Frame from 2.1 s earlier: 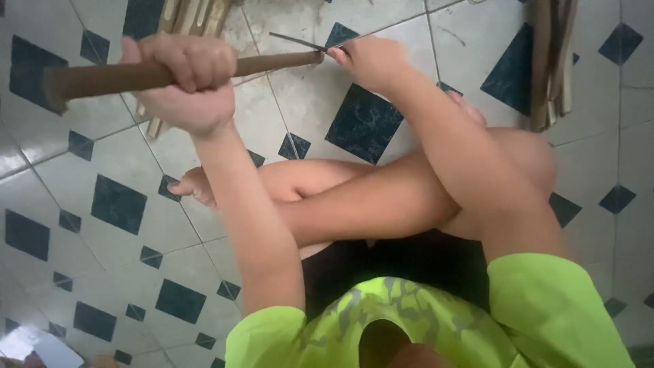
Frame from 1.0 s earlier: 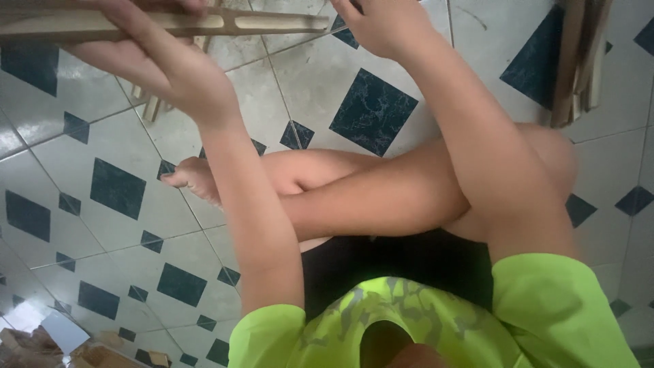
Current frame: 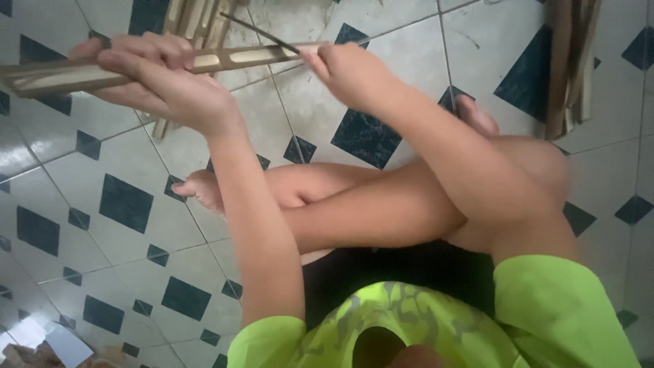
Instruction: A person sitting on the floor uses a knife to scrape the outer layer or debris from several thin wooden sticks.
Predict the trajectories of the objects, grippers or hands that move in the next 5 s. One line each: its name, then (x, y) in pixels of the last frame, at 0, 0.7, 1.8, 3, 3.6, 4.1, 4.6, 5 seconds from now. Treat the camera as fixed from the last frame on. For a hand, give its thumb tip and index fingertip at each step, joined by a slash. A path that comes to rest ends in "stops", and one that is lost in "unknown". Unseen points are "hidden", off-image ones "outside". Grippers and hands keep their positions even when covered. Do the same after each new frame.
split bamboo stick: (184, 64) (186, 67) (175, 71) (166, 65) (159, 38) (157, 4) outside outside
dark-bladed knife: (281, 43) (283, 55) (264, 44) (280, 46) (304, 30) (309, 22) outside outside
left hand: (104, 64)/(85, 35) (102, 73)/(99, 45) (79, 101)/(120, 71) (55, 94)/(105, 67) (104, 33)/(96, 3) (194, 8)/outside (217, 6)/outside outside
right hand: (308, 55)/(329, 75) (300, 66)/(327, 83) (288, 63)/(315, 80) (301, 56)/(327, 78) (312, 47)/(340, 57) (320, 39)/(343, 50) outside outside

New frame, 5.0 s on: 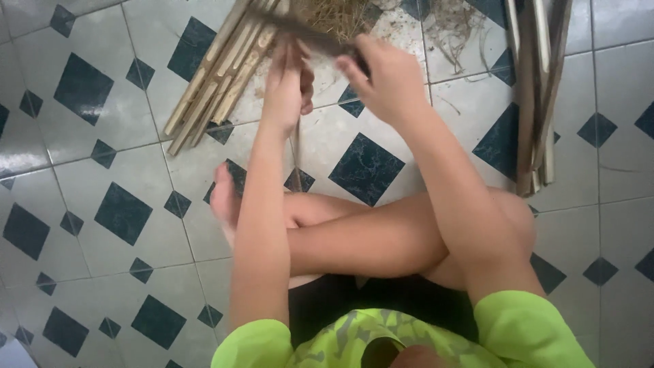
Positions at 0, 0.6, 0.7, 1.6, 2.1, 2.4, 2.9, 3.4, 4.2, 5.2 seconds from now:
split bamboo stick: (293, 61) (319, 70) (318, 70) (323, 78) (328, 81) (331, 85) (333, 90) (335, 95) (331, 108) (342, 114)
dark-bladed knife: (322, 41) (368, 21) (374, 15) (359, 33) (349, 44) (343, 71) (376, 32) (376, 36) (364, 54) (348, 78)
left hand: (289, 46)/(307, 45) (311, 69)/(326, 89) (309, 70)/(324, 91) (318, 82)/(329, 98) (327, 86)/(328, 96) (335, 92)/(331, 91) (340, 99)/(332, 97) (336, 112)/(334, 105) (343, 110)/(340, 110) (352, 118)/(351, 118)
right hand: (340, 60)/(355, 50) (375, 46)/(375, 49) (374, 43)/(381, 57) (369, 56)/(376, 70) (349, 72)/(380, 69) (370, 84)/(376, 87) (389, 58)/(391, 57) (393, 58)/(400, 55) (378, 79)/(379, 79) (367, 107)/(375, 109)

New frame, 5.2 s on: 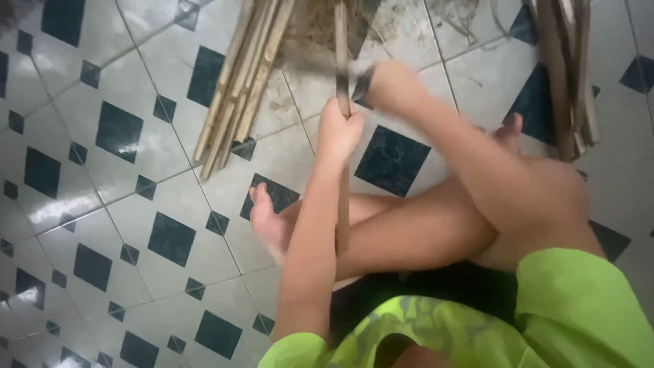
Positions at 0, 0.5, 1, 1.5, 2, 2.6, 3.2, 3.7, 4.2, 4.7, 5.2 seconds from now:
split bamboo stick: (343, 112) (344, 113) (345, 113) (341, 108) (336, 108) (339, 109) (349, 100) (367, 78) (353, 88) (360, 95) (374, 96)
dark-bladed knife: (345, 74) (357, 48) (369, 22) (355, 62) (344, 63) (347, 56) (366, 12) outside (368, 42) (382, 18) (388, 7)
left hand: (354, 114)/(353, 115) (355, 115)/(350, 113) (356, 117)/(354, 117) (356, 112)/(351, 105) (354, 110)/(345, 104) (351, 113)/(348, 111) (362, 103)/(360, 95) (371, 103)/(376, 102) (358, 110)/(355, 103) (363, 126)/(359, 117) (368, 137)/(369, 121)
right hand: (369, 99)/(378, 100) (380, 78)/(378, 66) (390, 49)/(400, 46) (380, 78)/(378, 77) (372, 87)/(376, 88) (371, 81)/(376, 82) (364, 34)/(358, 59) (388, 9)/(387, 26) (394, 55)/(400, 57) (408, 46)/(405, 39) (421, 34)/(415, 30)

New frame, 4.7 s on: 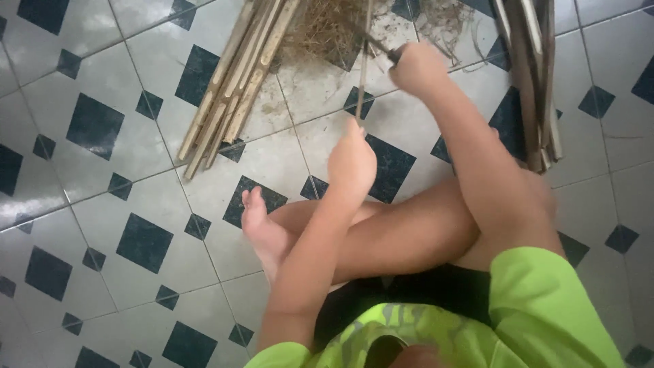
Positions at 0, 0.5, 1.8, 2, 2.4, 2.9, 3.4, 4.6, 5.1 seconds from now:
split bamboo stick: (360, 110) (372, 112) (356, 109) (360, 113) (369, 120) (360, 107) (355, 96) (345, 95) (342, 93)
dark-bladed knife: (378, 45) (384, 36) (386, 40) (392, 35) (398, 29) (416, 15) outside outside outside
left hand: (361, 139)/(358, 130) (365, 149)/(367, 134) (349, 146)/(348, 126) (352, 145)/(349, 128) (362, 151)/(361, 144) (362, 125)/(357, 125) (362, 105)/(357, 107) (345, 111)/(340, 100) (354, 97)/(347, 115)
right hand: (400, 71)/(398, 65) (412, 62)/(406, 58) (413, 60)/(422, 52) (412, 58)/(416, 56) (427, 54)/(428, 55) (431, 48)/(438, 46) (408, 6)/outside outside (430, 11)/(428, 3)

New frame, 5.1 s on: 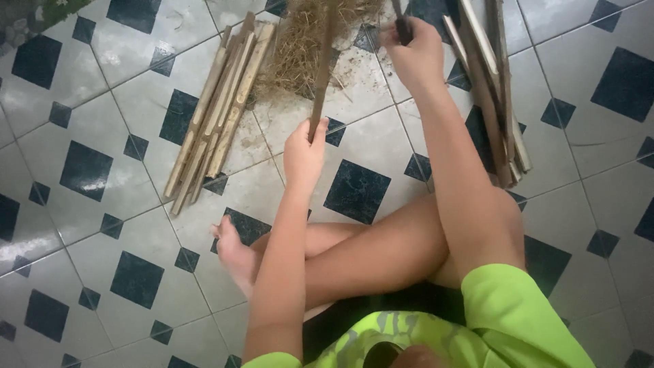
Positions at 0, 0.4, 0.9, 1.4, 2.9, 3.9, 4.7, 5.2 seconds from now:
split bamboo stick: (315, 118) (329, 119) (309, 117) (312, 124) (314, 131) (314, 135) (311, 135) (311, 139)
dark-bladed knife: (400, 17) (396, 22) (349, 47) (318, 103) (334, 84) (341, 84) (326, 107) (337, 91)
left hand: (325, 120)/(321, 137) (339, 131)/(331, 144) (314, 128)/(305, 135) (312, 138)/(307, 138) (316, 141)/(314, 141) (318, 146)/(318, 138) (312, 144)/(306, 131) (313, 140)/(306, 131)
right hand: (389, 39)/(386, 32) (374, 28)/(376, 33) (337, 76)/(343, 73) (345, 116)/(350, 119) (354, 101)/(360, 102) (356, 105)/(362, 108) (352, 124)/(354, 125) (350, 115)/(359, 116)

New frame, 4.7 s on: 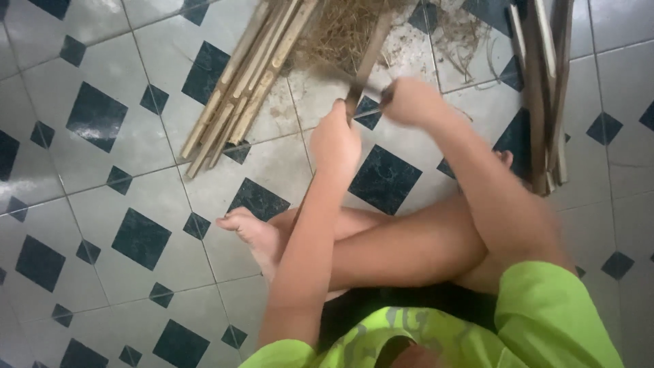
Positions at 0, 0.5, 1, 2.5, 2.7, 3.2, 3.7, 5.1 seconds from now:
dark-bladed knife: (363, 86) (376, 70) (364, 84) (350, 95) (384, 48) (368, 72) (346, 100) (356, 88)
right hand: (388, 108)/(388, 109) (387, 98)/(394, 100) (377, 107)/(381, 111) (379, 108)/(378, 120) (401, 78)/(408, 80) (392, 94)/(395, 94) (373, 109)/(380, 121) (366, 104)/(374, 103)

